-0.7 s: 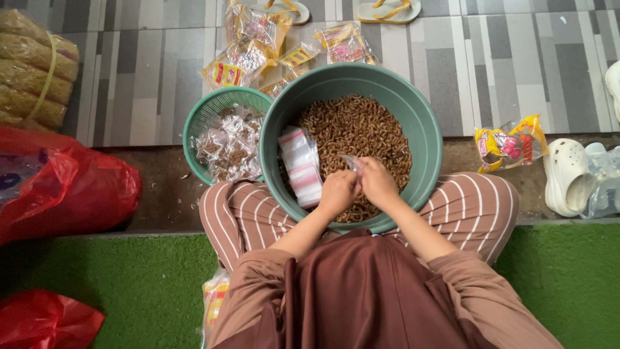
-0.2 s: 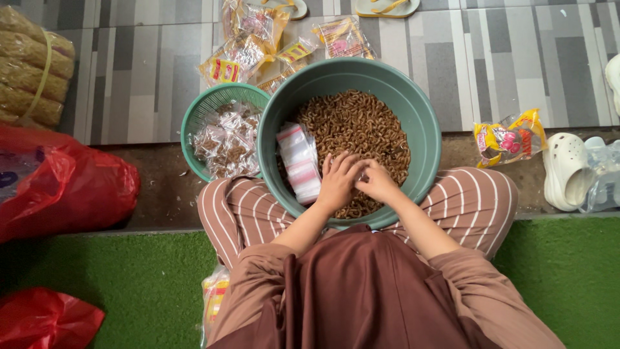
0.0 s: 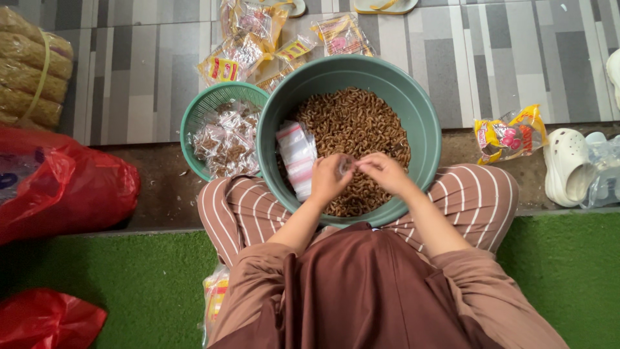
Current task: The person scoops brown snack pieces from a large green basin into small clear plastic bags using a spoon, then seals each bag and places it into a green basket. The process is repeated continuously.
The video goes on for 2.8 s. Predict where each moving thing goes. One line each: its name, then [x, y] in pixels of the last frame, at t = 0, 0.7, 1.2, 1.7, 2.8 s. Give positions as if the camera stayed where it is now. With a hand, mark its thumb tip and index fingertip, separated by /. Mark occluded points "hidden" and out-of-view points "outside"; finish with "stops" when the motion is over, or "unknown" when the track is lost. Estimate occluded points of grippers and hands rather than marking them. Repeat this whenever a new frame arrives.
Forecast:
small clear plastic bag: [347, 167] [337, 159] [337, 161] [336, 161] [345, 168]
metal spoon: hidden [394, 137] [376, 148] [380, 147] [367, 152]
left hand: [351, 172]/[349, 161] [346, 162]/[340, 152] [346, 164]/[341, 154] [346, 164]/[341, 155] [354, 176]/[347, 157]
right hand: [363, 170]/[361, 167] [401, 129]/[398, 129] [389, 127]/[384, 133] [393, 131]/[384, 140] [383, 141]/[379, 144]

